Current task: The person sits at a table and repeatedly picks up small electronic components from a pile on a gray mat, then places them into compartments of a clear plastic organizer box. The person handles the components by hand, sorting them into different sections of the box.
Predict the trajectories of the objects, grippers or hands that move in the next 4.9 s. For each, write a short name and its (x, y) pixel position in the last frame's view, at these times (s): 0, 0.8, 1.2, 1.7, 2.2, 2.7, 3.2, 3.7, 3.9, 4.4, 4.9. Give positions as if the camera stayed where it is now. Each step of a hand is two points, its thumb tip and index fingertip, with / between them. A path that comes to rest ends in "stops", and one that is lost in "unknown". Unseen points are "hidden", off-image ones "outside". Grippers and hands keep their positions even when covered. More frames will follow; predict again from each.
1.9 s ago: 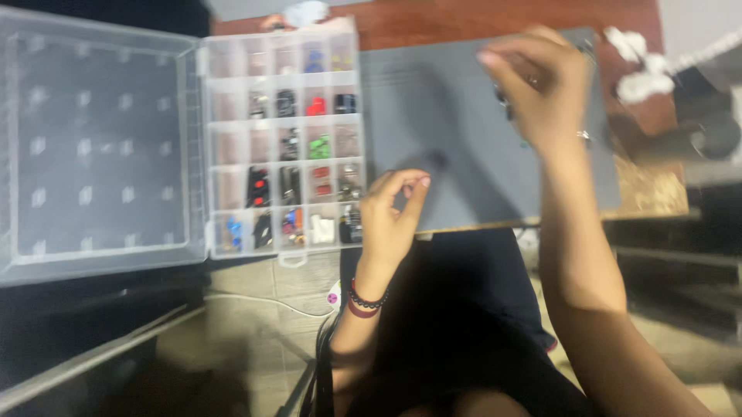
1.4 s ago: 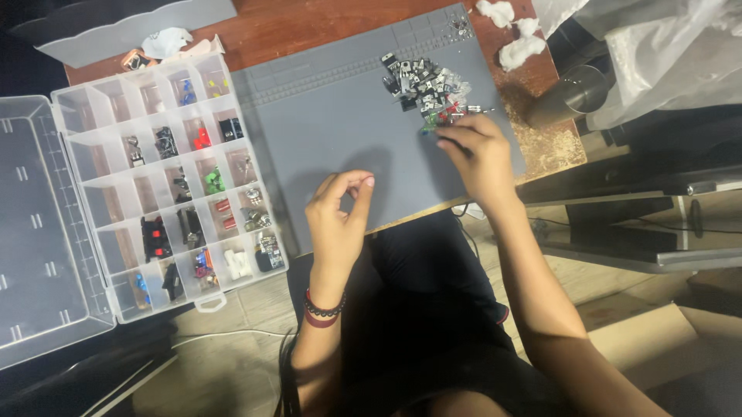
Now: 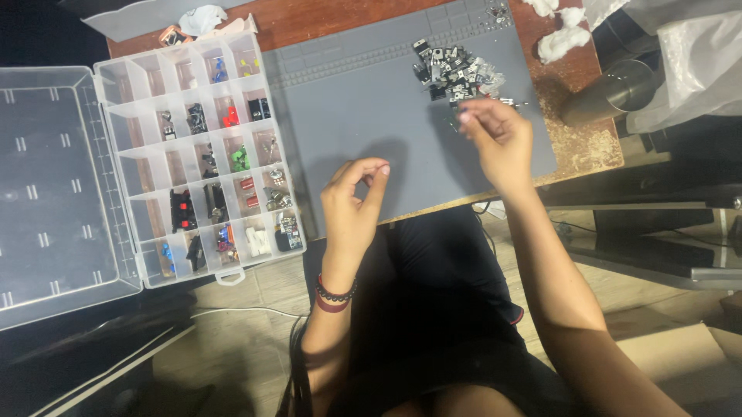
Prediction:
small blue LED: (460, 110) (336, 157) (323, 168) (335, 164) (345, 163) (368, 143) (349, 156) (341, 166) stops
left hand: (385, 167)/(386, 166) (337, 169)/(339, 161) (323, 175)/(328, 173) (335, 170)/(333, 164) (344, 170)/(346, 164) (351, 174)/(353, 170) (347, 164)/(345, 156) (339, 167)/(337, 165) stops
right hand: (462, 117)/(460, 106) (344, 152)/(336, 150) (324, 160)/(322, 160) (339, 160)/(345, 160) (349, 155)/(349, 155) (374, 124)/(374, 132) (353, 144)/(355, 148) (348, 164)/(344, 161) (352, 163)/(346, 161) stops

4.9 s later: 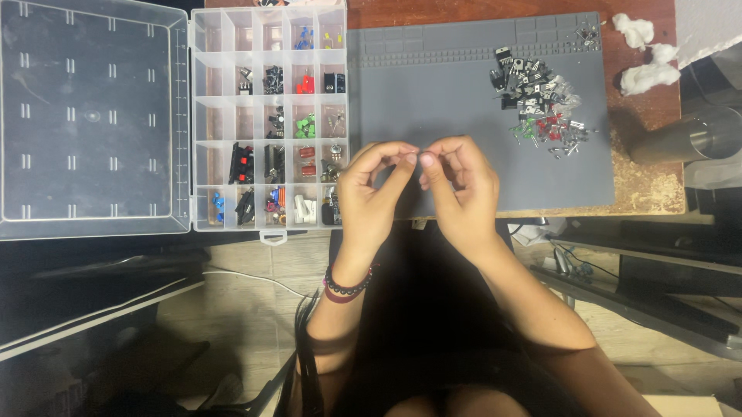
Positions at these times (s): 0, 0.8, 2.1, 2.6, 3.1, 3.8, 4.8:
small blue LED: (419, 153) (402, 155) (325, 48) hidden hidden hidden hidden
left hand: (417, 156)/(417, 149) (400, 159)/(403, 151) (368, 159)/(370, 163) (374, 169)/(376, 170) (415, 176)/(415, 177) (473, 172)/(469, 170) (419, 164)/(422, 159)
right hand: (426, 154)/(425, 155) (410, 159)/(405, 157) (336, 55)/(326, 53) (316, 17)/(300, 11) (534, 33)/(540, 30) (526, 145)/(530, 145) (432, 166)/(430, 170)

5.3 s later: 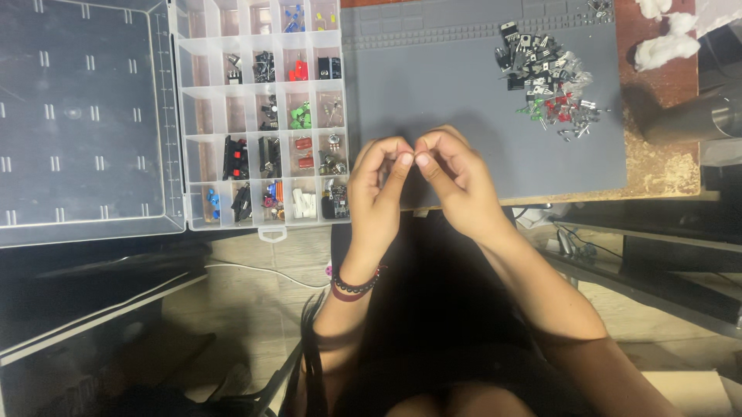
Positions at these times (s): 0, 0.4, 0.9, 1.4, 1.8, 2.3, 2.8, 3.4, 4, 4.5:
small clear LED: (414, 154) (391, 157) (370, 171) (359, 165) (333, 159) (324, 148) (287, 70) outside hidden hidden
left hand: (406, 153)/(411, 152) (390, 159)/(390, 150) (363, 168)/(369, 166) (338, 160)/(349, 166) (335, 164)/(333, 159) (323, 156)/(322, 151) (279, 154)/(284, 151) (300, 172)/(308, 175) (409, 144)/(411, 144) (459, 133)/(458, 134)
right hand: (419, 150)/(413, 159) (394, 155)/(390, 165) (371, 173)/(373, 187) (367, 161)/(362, 159) (339, 166)/(336, 157) (328, 144)/(330, 147) (275, 60)/(282, 67) outside (593, 97)/(599, 89) (528, 120)/(525, 107)

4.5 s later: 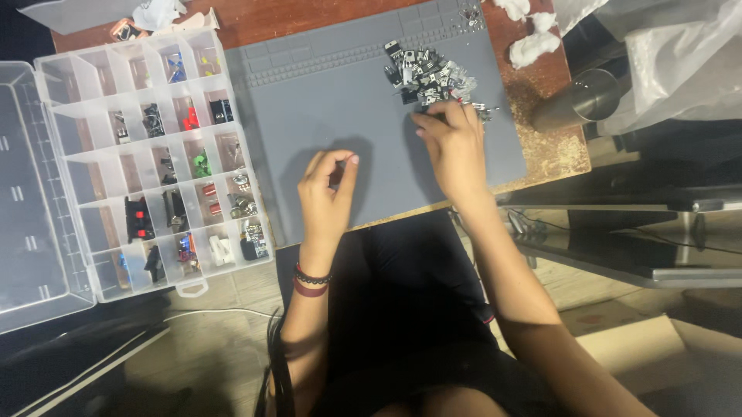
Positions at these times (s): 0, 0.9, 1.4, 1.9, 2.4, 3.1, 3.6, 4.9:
small clear LED with thin leads: hidden (369, 125) (306, 157) (297, 165) (310, 148) (298, 175) (287, 182) (78, 48)
left hand: (354, 158)/(354, 159) (342, 149)/(340, 137) (308, 164)/(306, 155) (296, 175)/(300, 164) (305, 176)/(287, 160) (297, 183)/(296, 174) (271, 199)/(272, 191) (154, 230)/(162, 225)
right hand: (422, 133)/(416, 121) (372, 128)/(368, 119) (305, 151)/(300, 143) (299, 154)/(295, 158) (316, 146)/(314, 143) (301, 163)/(303, 166) (291, 158)/(295, 164) (79, 42)/(85, 44)

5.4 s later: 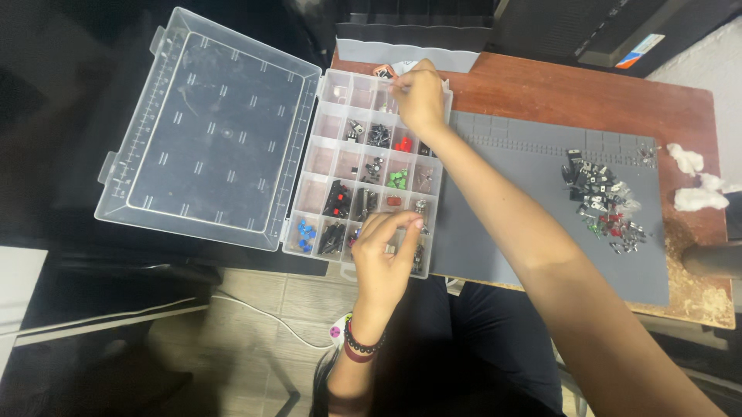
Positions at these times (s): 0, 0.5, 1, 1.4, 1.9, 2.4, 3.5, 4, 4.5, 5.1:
small LED with silver leads: hidden hidden hidden hidden hidden (539, 212) (525, 211) (531, 202) (525, 188) (521, 193)
left hand: (415, 222)/(420, 221) (470, 225)/(470, 219) (569, 229)/(575, 228) (578, 240)/(581, 238) (561, 233)/(565, 229) (545, 218)/(550, 204) (528, 217)/(532, 206) (531, 211)/(535, 200) (521, 195)/(529, 188) (517, 205)/(518, 197)
right hand: (390, 86)/(389, 88) (464, 118)/(471, 115) (625, 218)/(632, 217) (595, 218)/(602, 213) (611, 214)/(612, 216) (529, 212)/(532, 204) (523, 209)/(522, 207) (529, 203)/(534, 197) (529, 185)/(532, 185) (529, 187)/(529, 190)

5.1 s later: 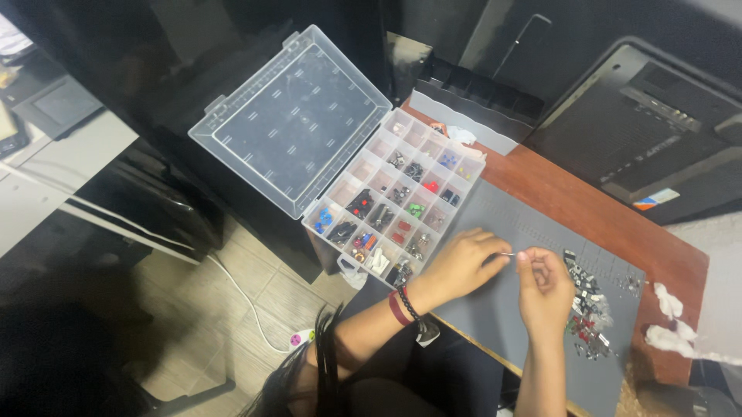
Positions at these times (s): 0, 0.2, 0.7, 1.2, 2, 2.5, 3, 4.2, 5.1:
small LED with silver leads: (514, 254) (516, 262) (534, 267) (528, 271) (530, 267) (515, 262) (468, 154) hidden hidden
left hand: (506, 259)/(509, 254) (511, 268)/(514, 268) (528, 272)/(533, 274) (532, 279)/(543, 262) (526, 268)/(530, 265) (512, 263)/(516, 261) (469, 265)/(471, 264) (501, 276)/(506, 273) (512, 283)/(517, 282)
right hand: (523, 254)/(522, 256) (519, 265)/(525, 266) (536, 267)/(537, 267) (535, 270)/(539, 270) (530, 271)/(533, 265) (519, 260)/(517, 259) (468, 155)/(471, 156) (598, 329)/(605, 331) (592, 313)/(591, 314)

